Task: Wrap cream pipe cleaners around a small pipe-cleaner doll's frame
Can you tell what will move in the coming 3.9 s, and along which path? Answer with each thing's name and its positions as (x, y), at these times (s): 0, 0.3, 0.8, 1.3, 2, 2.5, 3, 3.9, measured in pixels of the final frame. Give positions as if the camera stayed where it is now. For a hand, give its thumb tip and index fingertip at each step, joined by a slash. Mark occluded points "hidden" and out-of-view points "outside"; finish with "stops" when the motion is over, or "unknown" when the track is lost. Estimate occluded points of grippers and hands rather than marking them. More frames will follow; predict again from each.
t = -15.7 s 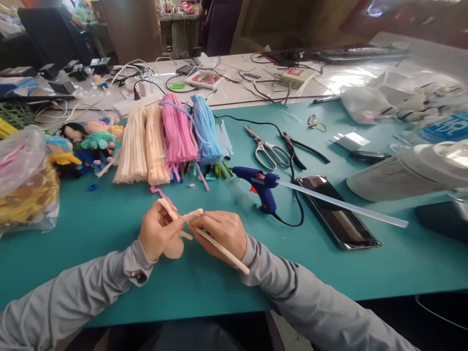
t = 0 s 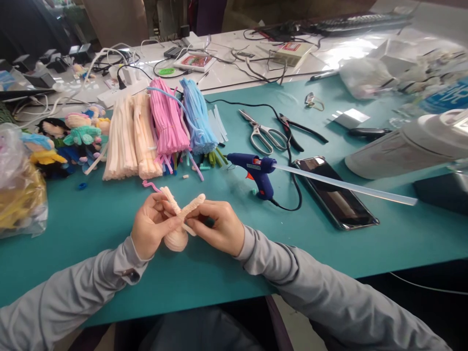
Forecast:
cream pipe-cleaner doll: (178, 220) (180, 222) (182, 223) (177, 216) (176, 215) (179, 218) (183, 226) (193, 251)
left hand: (183, 216)/(169, 200) (185, 217)/(170, 205) (184, 218)/(175, 197) (180, 212)/(169, 195) (181, 212)/(170, 195) (185, 216)/(175, 198) (189, 226)/(187, 205) (194, 253)/(195, 223)
right hand: (191, 218)/(185, 223) (183, 215)/(191, 225) (182, 214)/(192, 221) (188, 216)/(194, 225) (192, 220)/(192, 226) (190, 218)/(193, 225) (188, 223)/(190, 225) (200, 244)/(201, 241)

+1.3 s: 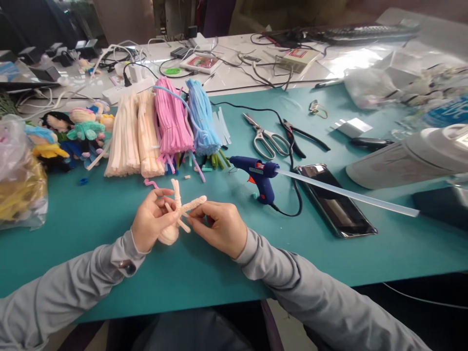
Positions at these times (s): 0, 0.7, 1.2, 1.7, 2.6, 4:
cream pipe-cleaner doll: (177, 215) (176, 214) (180, 218) (183, 226) (193, 251) (178, 212)
left hand: (181, 212)/(170, 194) (181, 212)/(171, 194) (185, 216)/(176, 198) (190, 226)/(188, 206) (194, 253)/(196, 224) (180, 210)/(169, 195)
right hand: (189, 216)/(194, 226) (192, 220)/(192, 226) (191, 218)/(193, 226) (189, 223)/(190, 225) (200, 245)/(201, 241) (181, 216)/(191, 224)

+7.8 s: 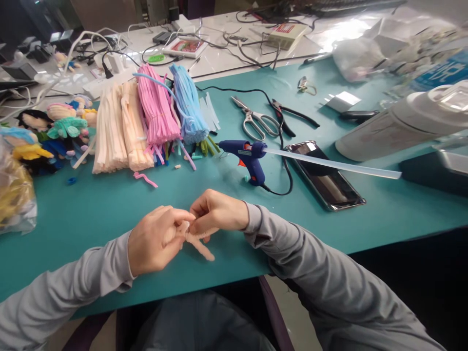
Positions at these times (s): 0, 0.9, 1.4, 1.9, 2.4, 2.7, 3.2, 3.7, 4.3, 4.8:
cream pipe-cleaner doll: (186, 234) (185, 241) (180, 198) (174, 200) (174, 200) (174, 200) (175, 202) (174, 202) (171, 196) (179, 184)
left hand: (181, 230)/(193, 220) (175, 251)/(181, 269) (170, 206)/(159, 189) (173, 201)/(160, 182) (175, 202)/(164, 182) (175, 201)/(166, 184) (176, 204)/(168, 185) (177, 202)/(167, 184) (170, 195)/(160, 179) (162, 194)/(154, 179)
right hand: (191, 232)/(193, 233) (185, 244)/(186, 240) (178, 204)/(187, 207) (175, 208)/(178, 209) (178, 207)/(181, 207) (179, 206)/(182, 207) (175, 203)/(183, 209) (172, 205)/(184, 208) (174, 209)/(175, 201) (181, 197)/(181, 194)

